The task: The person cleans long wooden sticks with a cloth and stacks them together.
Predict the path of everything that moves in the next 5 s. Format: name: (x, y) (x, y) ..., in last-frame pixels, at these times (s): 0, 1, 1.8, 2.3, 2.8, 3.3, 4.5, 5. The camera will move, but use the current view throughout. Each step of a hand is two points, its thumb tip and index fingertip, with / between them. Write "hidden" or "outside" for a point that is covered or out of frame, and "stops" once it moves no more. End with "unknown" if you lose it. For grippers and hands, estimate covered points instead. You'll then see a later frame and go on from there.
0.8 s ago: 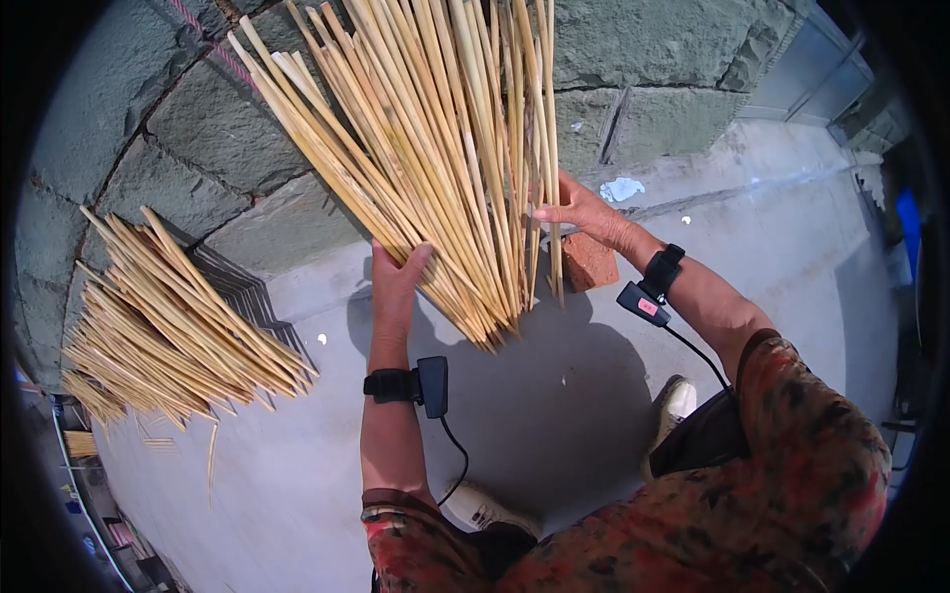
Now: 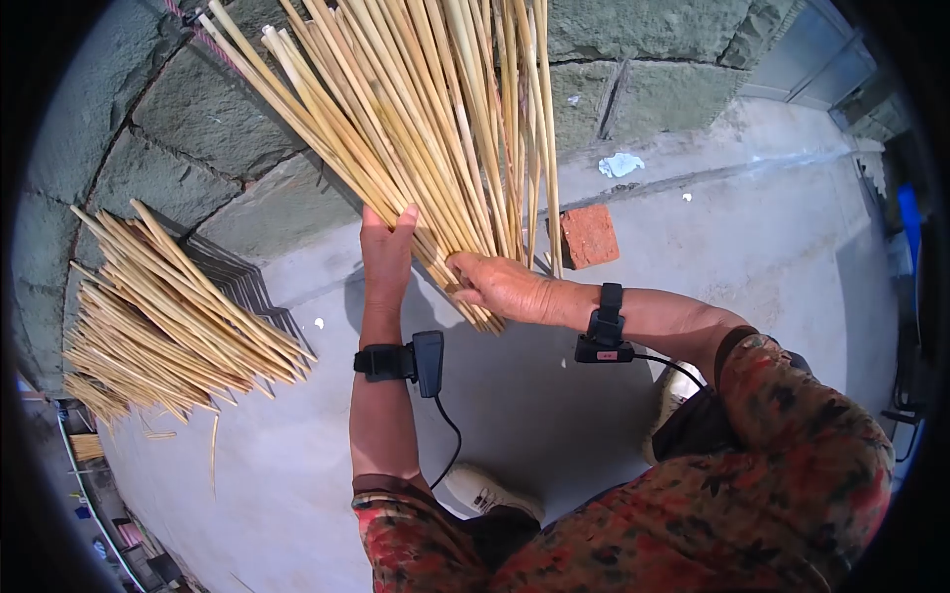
bundle of long wooden sticks: (423, 141) (413, 124) (439, 150) stops
red brick: (589, 236) (589, 236) (589, 236) (581, 227) (585, 226) (651, 205) (662, 217) (662, 217)
left hand: (410, 200)/(396, 184) (398, 211)/(375, 185) (321, 268)/(340, 256) (378, 290)/(395, 297) (403, 277)/(414, 283) (392, 282)/(402, 289) unknown
right hand: (462, 292)/(459, 266) (444, 256)/(442, 241) (582, 239)/(584, 233) (572, 256)/(595, 206) (575, 258)/(599, 210) (643, 232)/(658, 197) unknown

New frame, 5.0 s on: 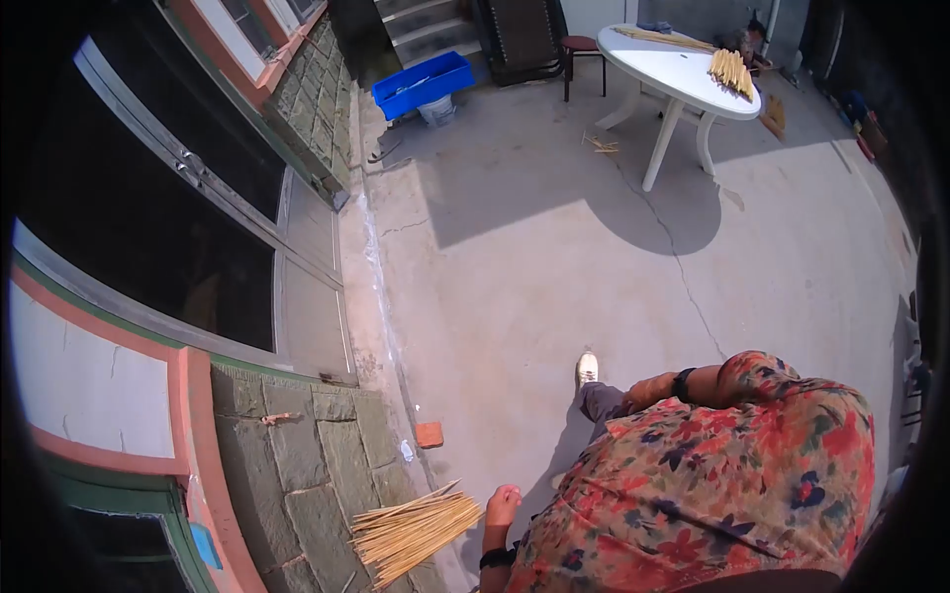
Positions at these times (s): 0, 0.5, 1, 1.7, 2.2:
left hand: (514, 486)/(514, 486) (505, 301)/(506, 308) (491, 142)/(491, 151) (469, 99)/(469, 105) (472, 53)/(473, 57)
right hand: (628, 410)/(624, 402) (620, 244)/(616, 237) (649, 121)/(651, 127) (587, 56)/(590, 61) (569, 50)/(572, 56)

